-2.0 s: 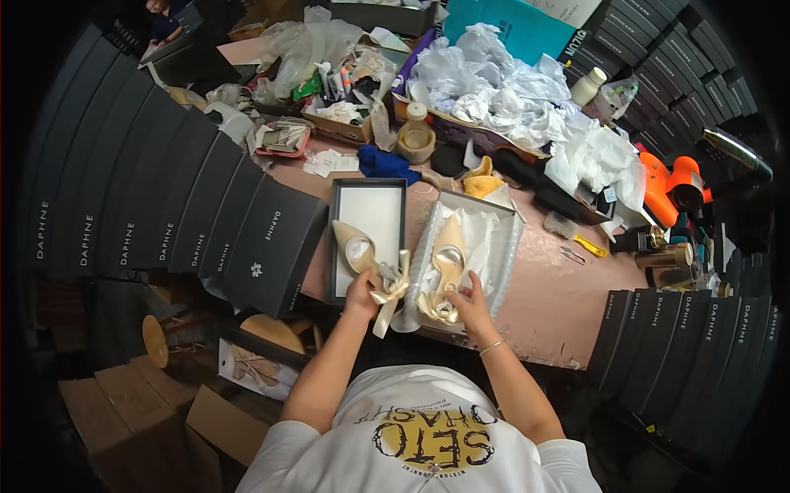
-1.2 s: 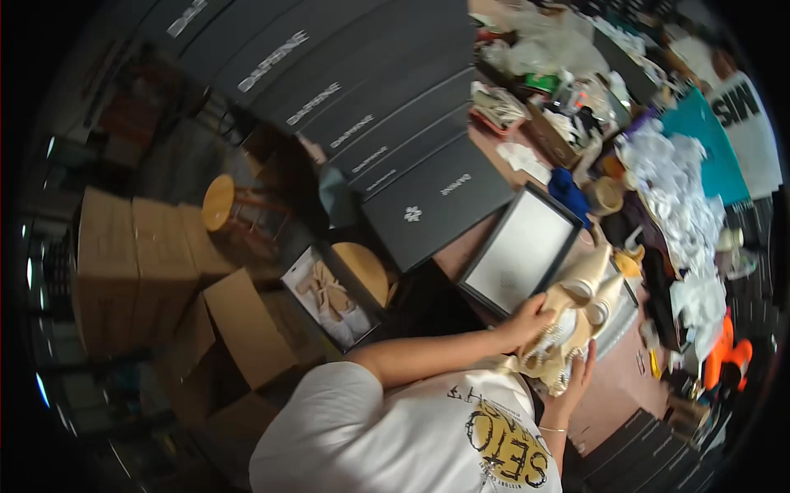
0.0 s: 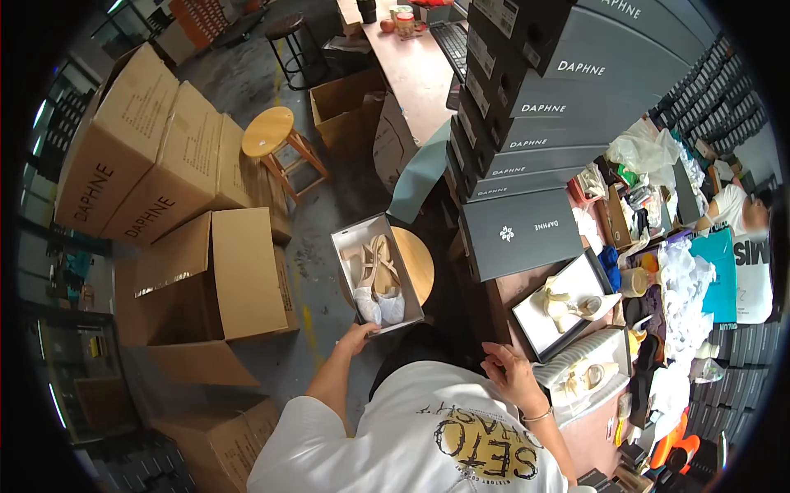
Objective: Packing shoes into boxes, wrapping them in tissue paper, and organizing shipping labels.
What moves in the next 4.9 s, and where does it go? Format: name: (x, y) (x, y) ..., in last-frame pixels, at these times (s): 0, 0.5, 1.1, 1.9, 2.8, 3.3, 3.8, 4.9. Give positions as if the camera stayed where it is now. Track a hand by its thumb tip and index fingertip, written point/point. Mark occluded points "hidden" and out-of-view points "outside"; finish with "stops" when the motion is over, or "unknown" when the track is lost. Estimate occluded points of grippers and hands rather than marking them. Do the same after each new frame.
open grey shoebox with beige sandals: (377, 275) (368, 257) (387, 279) (399, 258) stops
pair of beige sandals with wrapped toes: (377, 280) (346, 245) (393, 282) (390, 285) (383, 290) (391, 300) (392, 307) (379, 309)
left hand: (376, 326)/(373, 321) (338, 286)/(357, 290) (395, 324)/(363, 309) (374, 279)/(367, 271) (396, 271)/(406, 262) (398, 279)/(406, 269) (401, 282)/(408, 270) (385, 281)/(389, 270)

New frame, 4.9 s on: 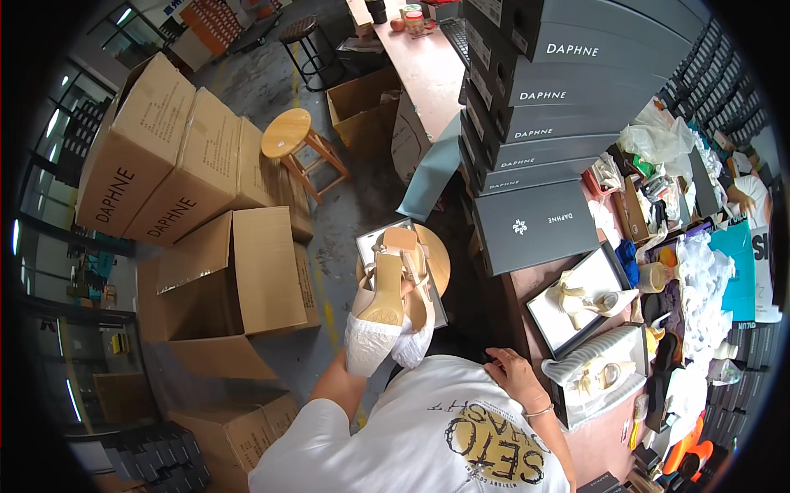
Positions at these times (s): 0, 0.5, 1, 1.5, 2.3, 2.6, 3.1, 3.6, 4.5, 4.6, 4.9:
open grey shoebox with beige sandals: (393, 259) (393, 259) (416, 267) (397, 275) (392, 275) (380, 259) (387, 138) (432, 91) stops
pair of beige sandals with wrapped toes: (390, 302) (399, 285) (402, 281) (400, 280) (392, 278) (380, 267) (382, 138) (434, 88) stops
left hand: (397, 275)/(402, 264) (385, 269)/(375, 266) (366, 277)/(354, 271) (385, 310)/(381, 306) (382, 321)/(376, 317) (370, 311)/(365, 306) (364, 191)/(365, 186) (401, 127)/(396, 119) (589, 326)/(593, 320) (600, 352)/(605, 347) (590, 361)/(593, 357)
right hand: (488, 368)/(490, 352) (491, 367)/(494, 352) (499, 367)/(502, 353) (492, 367)/(495, 352) (489, 359)/(492, 346) (485, 354)/(487, 342) (491, 344)/(496, 332) (498, 354)/(505, 346) (576, 369)/(577, 365) (577, 368)/(573, 371) (585, 377)/(586, 374)

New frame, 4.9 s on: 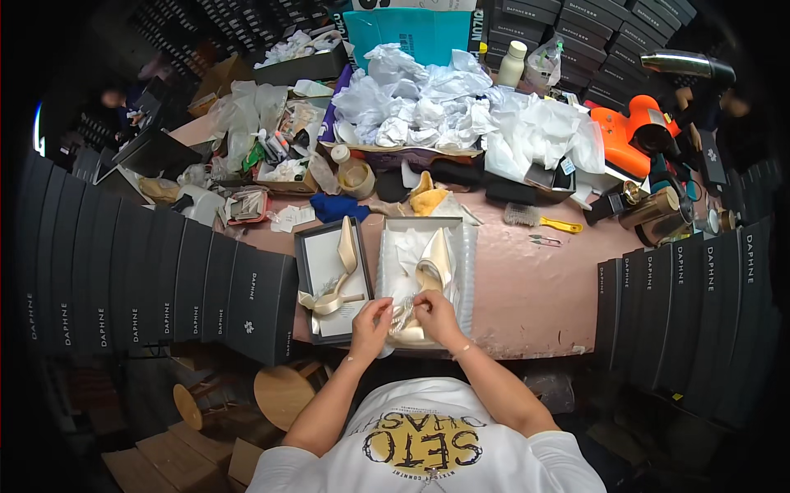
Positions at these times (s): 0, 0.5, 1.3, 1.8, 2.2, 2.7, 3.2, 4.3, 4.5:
cream satin high-heeled shoe: (428, 276) (511, 289) (512, 279) (512, 279) (512, 279) (523, 270) (499, 283) (471, 320) (410, 370)
white tissue shoe bag: (410, 256) (424, 291) (388, 342) (323, 375) (328, 377) (332, 374) (335, 302) (349, 267) (353, 278)
left hand: (388, 307)/(389, 300) (415, 252)/(411, 244) (370, 361)/(343, 338) (306, 390)/(301, 377) (298, 393)/(290, 376) (301, 374)/(297, 368) (340, 317)/(335, 304) (346, 268)/(340, 255) (374, 277)/(369, 266)
right hand: (418, 306)/(417, 302) (510, 307)/(509, 303) (394, 337)/(389, 336) (351, 371)/(336, 367) (366, 378)/(352, 371) (496, 294)/(505, 269) (487, 319)/(506, 284) (500, 354)/(474, 314) (451, 401)/(416, 369)

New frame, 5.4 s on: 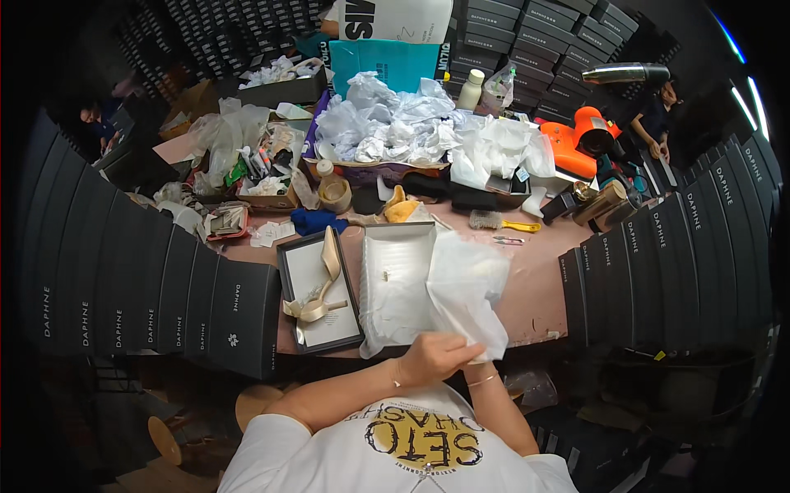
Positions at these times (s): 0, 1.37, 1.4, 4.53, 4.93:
cream satin high-heeled shoe: (323, 281) (348, 272) (348, 270) hidden hidden
white tissue shoe bag: (468, 291) (508, 282) stops
white tissue shoe bag: hidden (258, 378) (260, 379) (455, 286) (390, 300)
left hand: (466, 367)/(483, 355) (215, 386)/(220, 387) (217, 384)/(223, 386) (381, 353)/(380, 347) (355, 348)/(360, 347)
right hand: (480, 309)/(461, 294) (308, 296)/(322, 292) (309, 294)/(325, 294) (435, 299)/(431, 291) (411, 328)/(415, 299)

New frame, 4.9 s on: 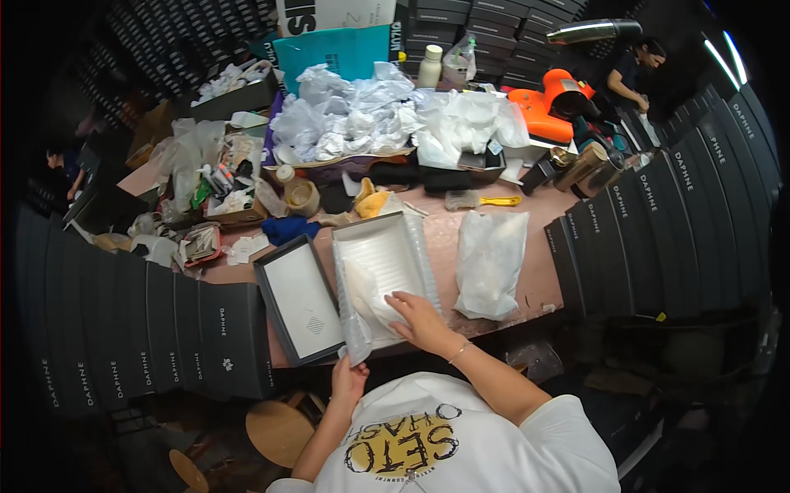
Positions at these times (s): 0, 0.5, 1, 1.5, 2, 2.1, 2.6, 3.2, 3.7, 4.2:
grey shoebox with white interior: (384, 281) (384, 281) (384, 281) (384, 281) (387, 285) (380, 285) (313, 313) (313, 313) (313, 313) (360, 297)
grey DAPHNE shoebox lid: (300, 299) (300, 299) (300, 299) (300, 299) (300, 299) (300, 299) (300, 299) (300, 295) (395, 269) (375, 279)
white tissue shoe bag: (490, 264) (490, 264) (460, 283) (392, 314) (400, 279) (396, 276) (376, 267) (353, 262) hidden hidden
ribbed white foam sheet: (370, 302) (387, 277) (375, 264) (375, 264) (373, 298) (367, 300) (403, 273) (374, 279) (339, 279) hidden
left hand: (348, 352)/(352, 350) (398, 334)/(391, 314) (406, 286)/(426, 295) (367, 293)/(352, 264) (354, 333)/(345, 329) (352, 332)/(343, 329) (394, 306)/(388, 276) (347, 325)/(339, 323) (349, 347)/(362, 337) (349, 308)/(350, 306)
right hand: (400, 325)/(398, 295) (514, 303)/(514, 294) (447, 309)/(440, 300) (421, 340)/(420, 305) (440, 303)/(444, 303) (434, 297)/(432, 300) (449, 291)/(446, 282) (380, 310)/(376, 274) (436, 275)/(426, 270) (398, 269)/(403, 268)

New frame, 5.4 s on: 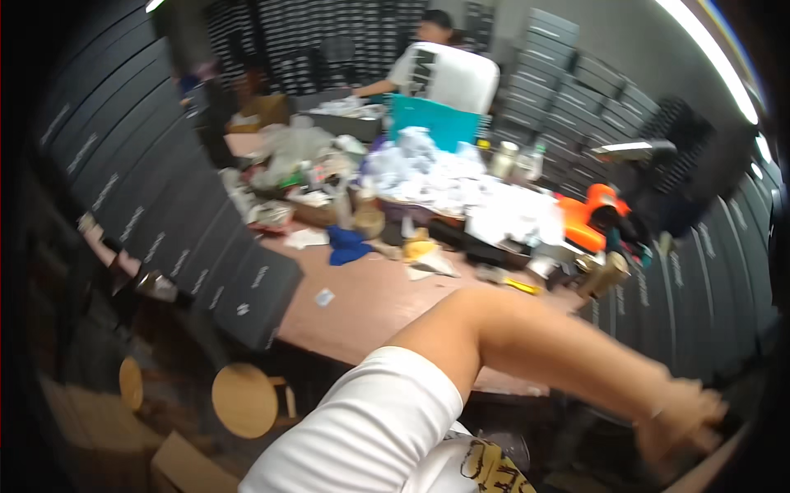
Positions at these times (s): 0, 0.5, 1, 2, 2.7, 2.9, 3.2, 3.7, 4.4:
pink basket of labels: (269, 218) (269, 218) (277, 221) (324, 241) (352, 285) (352, 285) (356, 288) (357, 290) (361, 293)
stack of white paper labels: hidden hidden hidden (341, 246) (363, 287) (363, 287) (361, 289) (363, 290) (398, 280)
left hand: (657, 466)/(700, 440) (288, 267)/(278, 250) (275, 275)/(269, 260) (274, 273)/(269, 257) (266, 269)/(262, 254) (276, 271)/(274, 253) (351, 309)/(355, 291) (346, 306)/(357, 297) (347, 312)/(356, 301)

